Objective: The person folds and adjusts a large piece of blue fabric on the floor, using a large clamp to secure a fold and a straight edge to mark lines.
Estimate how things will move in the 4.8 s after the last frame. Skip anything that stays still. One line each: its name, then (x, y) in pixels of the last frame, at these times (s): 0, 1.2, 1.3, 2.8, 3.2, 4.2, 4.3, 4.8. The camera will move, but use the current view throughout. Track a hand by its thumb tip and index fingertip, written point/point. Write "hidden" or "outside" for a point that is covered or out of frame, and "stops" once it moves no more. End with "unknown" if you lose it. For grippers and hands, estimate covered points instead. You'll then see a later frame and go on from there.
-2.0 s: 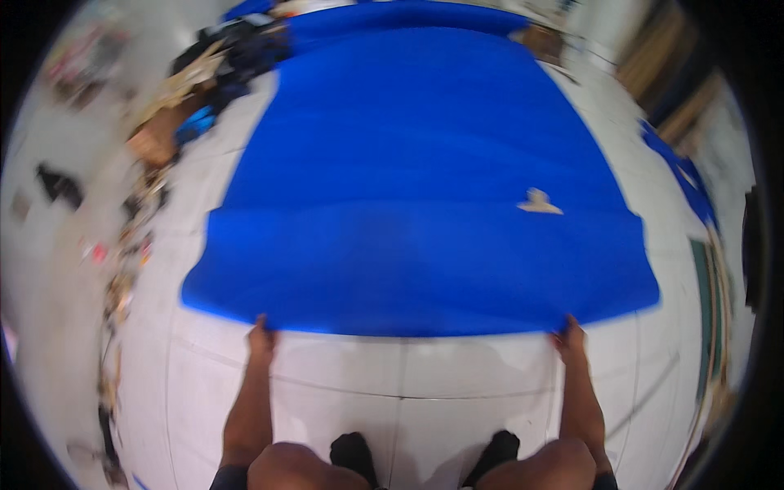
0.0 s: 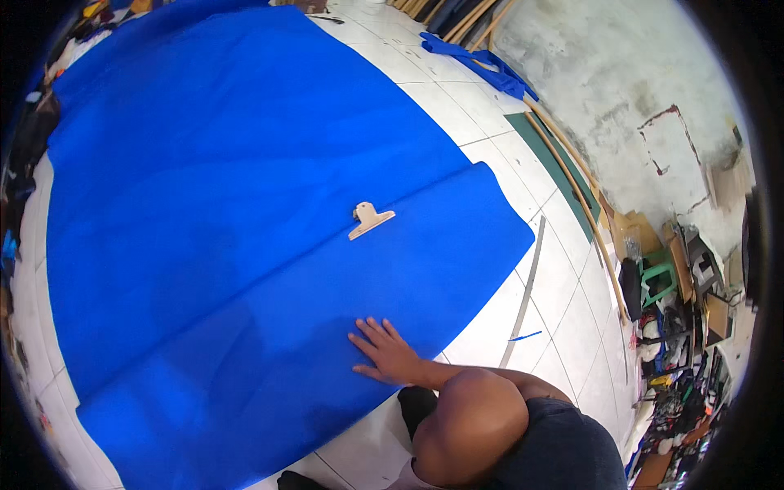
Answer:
large blue fabric sheet: (251, 220) (257, 229) (259, 227) (267, 259) (254, 301) (198, 226) (185, 216) (165, 230)
large metal clamp: (370, 220) (348, 241) (349, 240) (456, 327) (520, 312) (380, 205) stops
left hand: (202, 488)/(206, 485) (224, 450)/(196, 455) (223, 450)/(196, 455) outside outside (204, 401)/(181, 385) (189, 395)/(165, 384) (147, 437)/(156, 438)
right hand: (357, 369)/(353, 333) (325, 211)/(337, 217) (325, 206)/(337, 214) (471, 317)/(464, 324) (528, 280)/(518, 279) (356, 302)/(359, 276) (369, 293)/(371, 270) (420, 257)/(412, 266)

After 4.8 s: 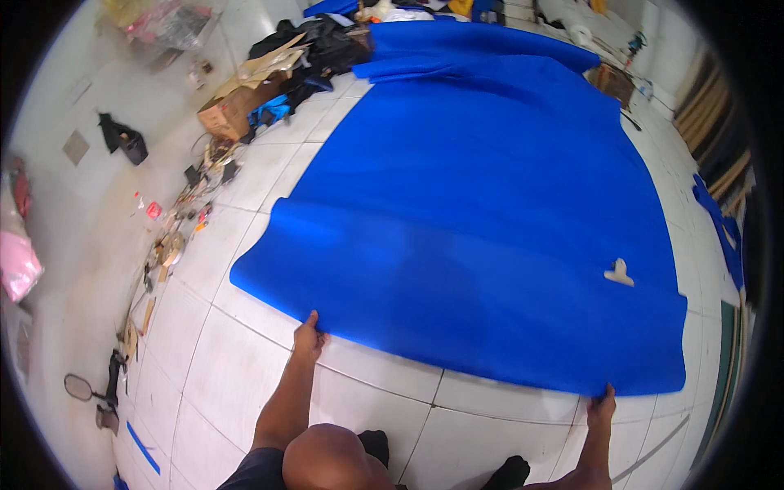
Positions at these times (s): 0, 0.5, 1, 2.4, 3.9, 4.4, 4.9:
large blue fabric sheet: (478, 214) (445, 238) (425, 236) (517, 252) (590, 286) (565, 286) (555, 289)
large metal clamp: (620, 273) (620, 273) (620, 273) (620, 273) (620, 273) (628, 317) (636, 312)
left hand: (310, 312)/(316, 319) (253, 338)/(260, 343) (234, 325)/(234, 332) (272, 371)/(277, 372) (480, 311)/(478, 301) (484, 316)/(481, 302) (491, 320)/(490, 306)
right hand: (609, 383)/(599, 386) (620, 419)/(631, 423) (568, 317)/(574, 299) (607, 441)/(597, 448) (654, 436)/(651, 448) (601, 323)/(611, 313) (632, 301)/(630, 309)

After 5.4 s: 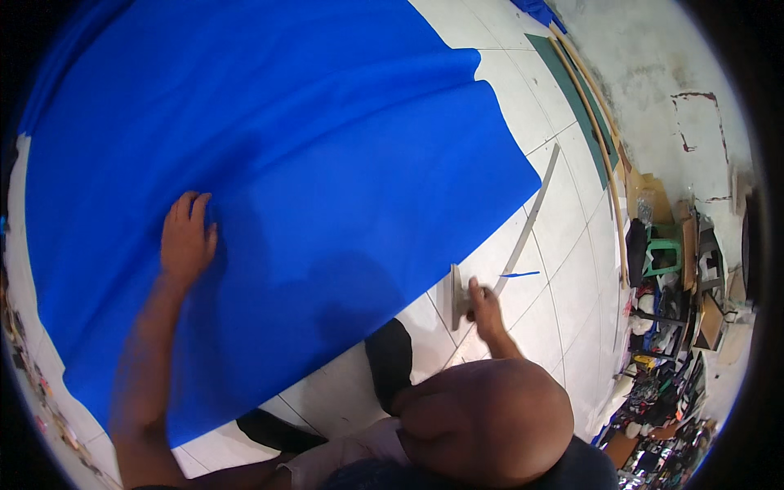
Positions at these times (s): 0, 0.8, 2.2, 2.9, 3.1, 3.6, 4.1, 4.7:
large blue fabric sheet: (270, 184) (253, 185) (152, 122) (118, 139) (124, 148) (131, 221) (137, 216) (190, 149)
large metal clamp: (459, 298) (446, 270) (356, 102) stops
left hand: (206, 225)/(202, 204) (189, 455)/(197, 456) (154, 332)/(129, 324) (116, 353)/(125, 352) (142, 375)/(148, 372) (136, 442)/(142, 437) (140, 445)/(144, 448) (97, 391)/(88, 389)
right hand: (472, 278)/(466, 290) (462, 280)/(449, 285) (339, 222)/(349, 182) (407, 167)/(399, 177) (436, 175)/(425, 178) (454, 199)/(448, 208) (473, 217)/(463, 222) (466, 228)/(454, 233)

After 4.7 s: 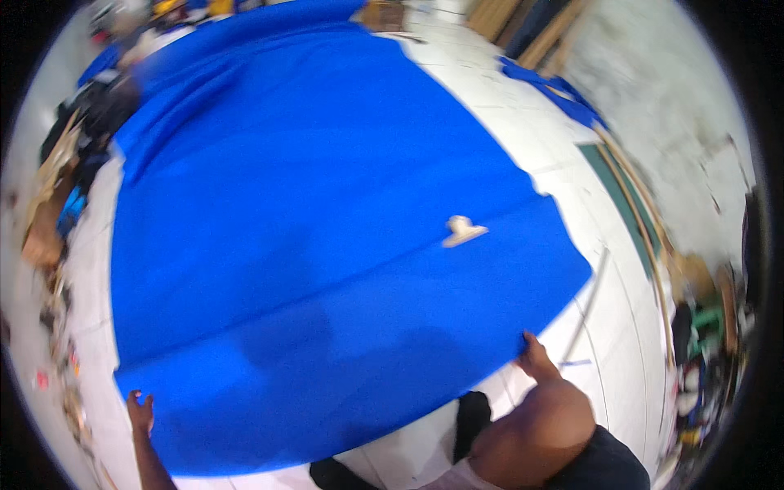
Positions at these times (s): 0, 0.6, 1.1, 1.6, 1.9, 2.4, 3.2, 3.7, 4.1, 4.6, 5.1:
large blue fabric sheet: (331, 239) (432, 221) (447, 220) (413, 224) (410, 223) (424, 236) (501, 233) (533, 238) (532, 233) (526, 233) (520, 219)
large metal clamp: (463, 232) (463, 232) (463, 232) (457, 243) (466, 237) (556, 343) (557, 352) stops
left hand: (152, 397)/(140, 391) (330, 290)/(324, 282) (340, 290)/(328, 280) (345, 294)/(334, 281) (346, 294)/(333, 281) (335, 292)/(324, 279) (492, 223)/(478, 214) (545, 200)/(535, 195) (543, 197)/(533, 196) (539, 200)/(530, 196) (487, 240)/(488, 221)
right hand: (530, 330)/(520, 335) (575, 280)/(580, 293) (586, 282)/(593, 288) (443, 234)/(450, 223) (454, 207)/(456, 212) (560, 333)/(560, 343) (590, 283)/(588, 290) (583, 280)/(587, 287) (582, 279)/(586, 287) (581, 280)/(584, 289) (589, 283)/(595, 288)

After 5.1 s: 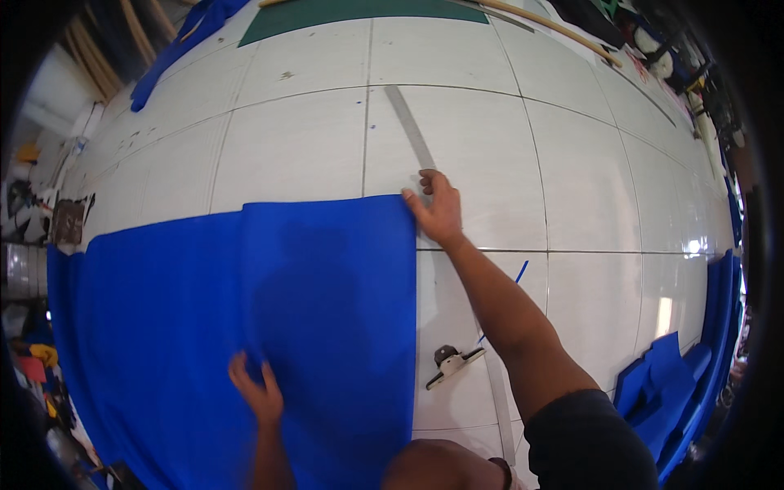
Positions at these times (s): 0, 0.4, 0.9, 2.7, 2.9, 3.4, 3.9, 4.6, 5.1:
large blue fabric sheet: (239, 337) (258, 362) (258, 362) (258, 397) (252, 409) (253, 384) (242, 376) (226, 383) (230, 377)
large metal clamp: (451, 363) (451, 363) (467, 342) (408, 452) (401, 456) (400, 481) stops
long metal ruler: (466, 276) (509, 304) (488, 321) stops
left hand: (262, 368)/(241, 356) outside outside outside outside (345, 418)/(327, 401) (416, 386)/(396, 369) (371, 340)/(338, 338) (373, 347)/(372, 348)
right hand: (404, 194)/(422, 174) (492, 275)/(500, 261) (474, 337)/(475, 321) (411, 436)/(413, 429) (403, 432)/(405, 428) (408, 458)/(418, 450) (425, 350)/(437, 326) (415, 360)/(419, 347) (390, 340)/(401, 330)

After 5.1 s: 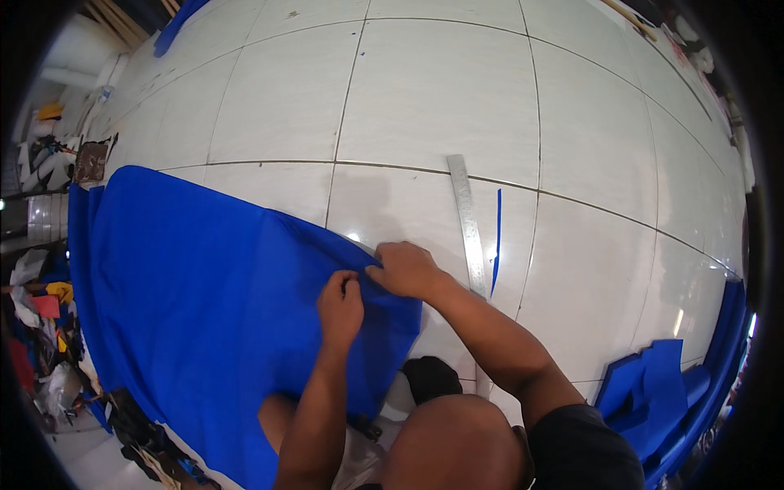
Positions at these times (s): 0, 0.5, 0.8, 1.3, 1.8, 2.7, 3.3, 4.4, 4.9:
right hand: (371, 271)/(386, 263) (380, 283)/(389, 281) (377, 275)/(384, 265) (382, 281)/(387, 272) (380, 283)/(390, 275) stops

